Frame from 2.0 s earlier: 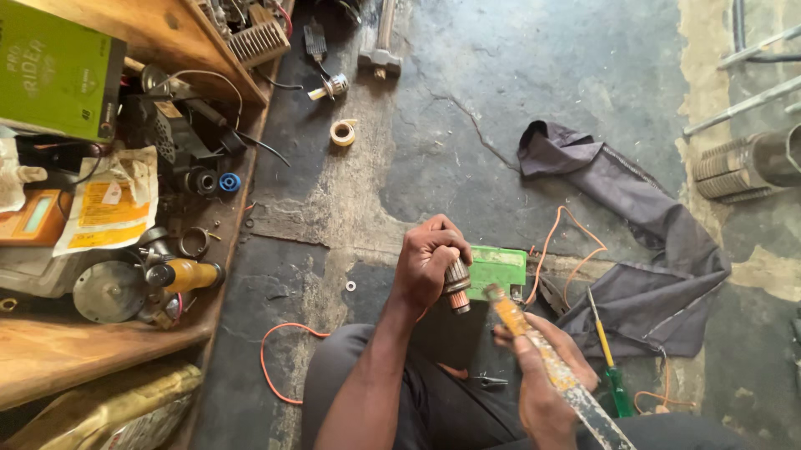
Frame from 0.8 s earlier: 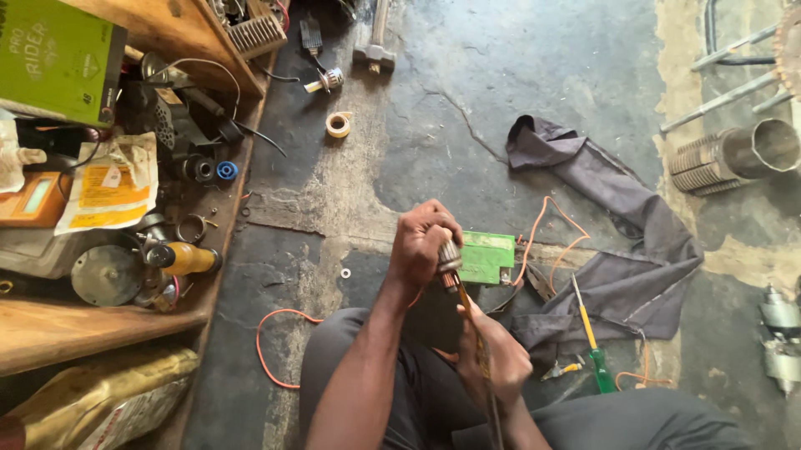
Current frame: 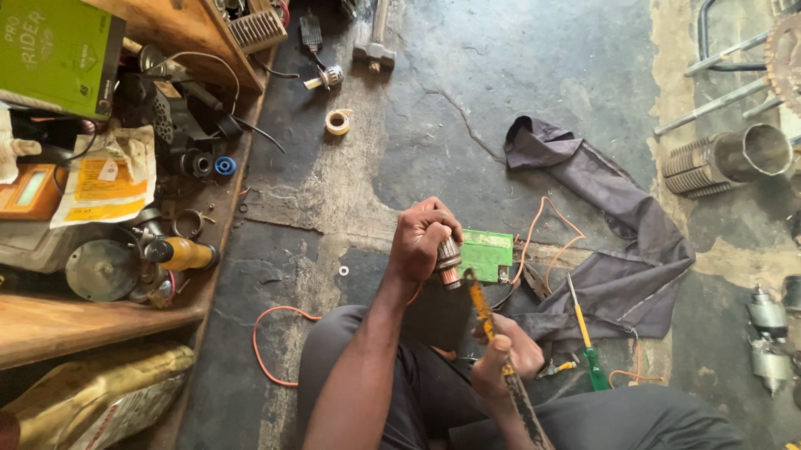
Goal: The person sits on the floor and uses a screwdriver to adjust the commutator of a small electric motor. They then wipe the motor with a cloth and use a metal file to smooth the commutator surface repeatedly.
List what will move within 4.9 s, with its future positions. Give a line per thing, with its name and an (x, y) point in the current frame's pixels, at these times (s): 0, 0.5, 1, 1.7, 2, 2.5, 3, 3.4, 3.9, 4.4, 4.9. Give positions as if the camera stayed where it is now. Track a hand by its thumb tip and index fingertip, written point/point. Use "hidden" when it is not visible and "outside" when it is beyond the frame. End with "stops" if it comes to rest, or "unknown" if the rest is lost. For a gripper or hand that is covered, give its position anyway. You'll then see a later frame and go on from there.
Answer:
flat metal file blade with worn yellow paint: (508, 371) (498, 371) (485, 377) (642, 390) (581, 299) (494, 352) (493, 364) (492, 361) (488, 359) (482, 359) (487, 364)
right hand: (504, 330)/(480, 321) (489, 331)/(474, 332) (470, 331)/(472, 325) (587, 334)/(621, 291) (575, 324)/(528, 297) (493, 395)/(505, 331) (500, 407)/(508, 350) (500, 410)/(506, 350) (498, 412)/(496, 347) (492, 412)/(491, 351) (482, 388)/(496, 338)

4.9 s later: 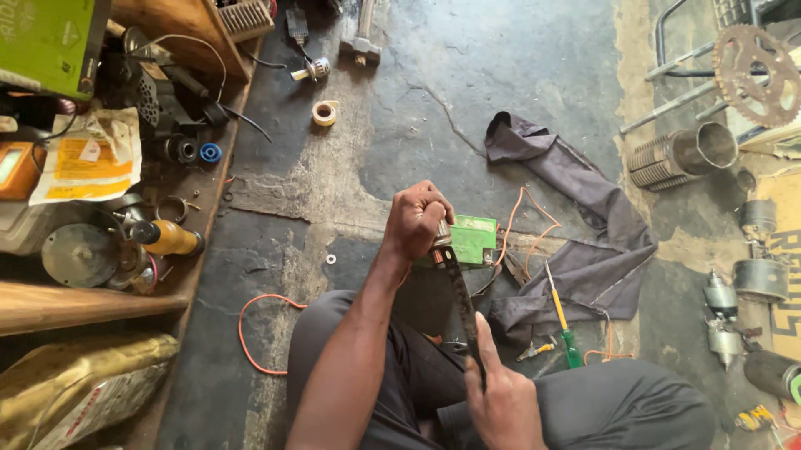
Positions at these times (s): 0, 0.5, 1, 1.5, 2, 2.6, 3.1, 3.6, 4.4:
flat metal file blade with worn yellow paint: (473, 340) (462, 335) (491, 347) (475, 351) (477, 346) (474, 347) (474, 351) (475, 350) (475, 344)
right hand: (468, 363)/(482, 315) (448, 304)/(453, 268) (469, 295)/(489, 251) (457, 300)/(462, 253) (453, 303)/(453, 254) stops

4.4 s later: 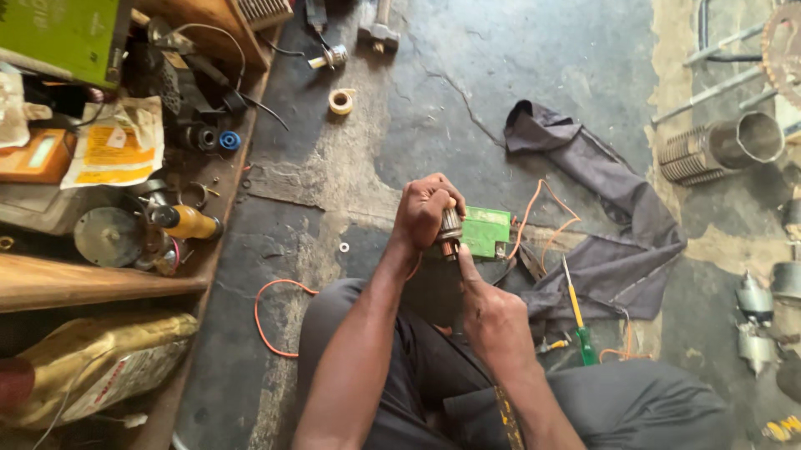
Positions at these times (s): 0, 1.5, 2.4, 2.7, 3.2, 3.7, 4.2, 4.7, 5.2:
flat metal file blade with worn yellow paint: (486, 342) (486, 349) (482, 344) (479, 345) (529, 319) (502, 311) (493, 316) (489, 317) (481, 322)
right hand: (468, 301)/(464, 255) (465, 296)/(463, 257) (464, 299)/(463, 254) (461, 318)/(450, 265) (516, 279)/(529, 240) (478, 297)/(485, 247) (467, 296)/(473, 246) (463, 295)/(467, 247) (462, 297)/(460, 250)

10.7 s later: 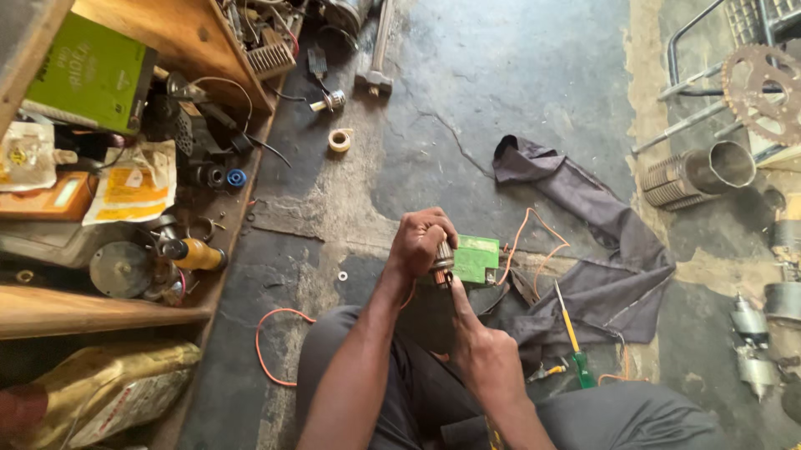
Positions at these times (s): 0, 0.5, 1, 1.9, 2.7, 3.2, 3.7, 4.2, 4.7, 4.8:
flat metal file blade with worn yellow paint: (473, 363) (475, 362) (475, 365) (475, 361) (483, 361) (593, 303) (586, 303) (573, 302) (525, 319) (523, 325)
right hand: (460, 334)/(463, 284) (460, 328)/(461, 283) (457, 329)/(460, 283) (459, 328)/(463, 280) (467, 337)/(467, 287) (574, 254)/(584, 200) (565, 261)/(576, 207) (550, 266)/(563, 213) (497, 301)/(495, 243) (492, 306)/(485, 249)

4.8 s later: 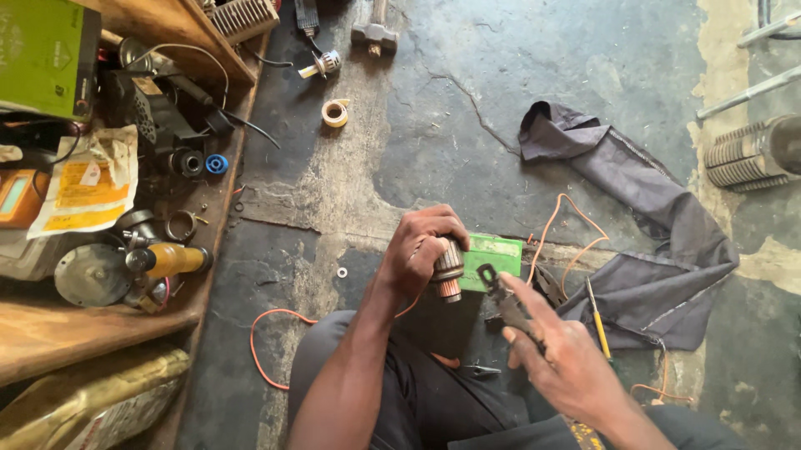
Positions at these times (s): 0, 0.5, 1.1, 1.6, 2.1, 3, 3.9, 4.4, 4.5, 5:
small motor armature with copper commutator: (448, 264) (443, 263) (445, 265) (449, 269) (450, 269) (449, 267) (455, 266) (449, 245) stops
flat metal file blade with worn yellow paint: (548, 366) (507, 372) (493, 378) (494, 385) (491, 386) (511, 410) (542, 392) (502, 348) (499, 350) (491, 337)
left hand: (442, 247)/(460, 245) (435, 245)/(454, 244) (440, 244)/(456, 246) (443, 245)/(460, 247) (445, 243)/(461, 247) (440, 238)/(455, 242) (447, 232)/(451, 238) (450, 211)/(453, 212) stops
right hand: (510, 337)/(504, 265) (484, 358)/(477, 285) (479, 361)/(475, 295) (475, 353)/(479, 297) (477, 353)/(480, 298) (472, 341)/(474, 288) (493, 328)/(482, 279) (481, 316)/(473, 267) (482, 320)/(475, 272) (476, 316)/(470, 264)

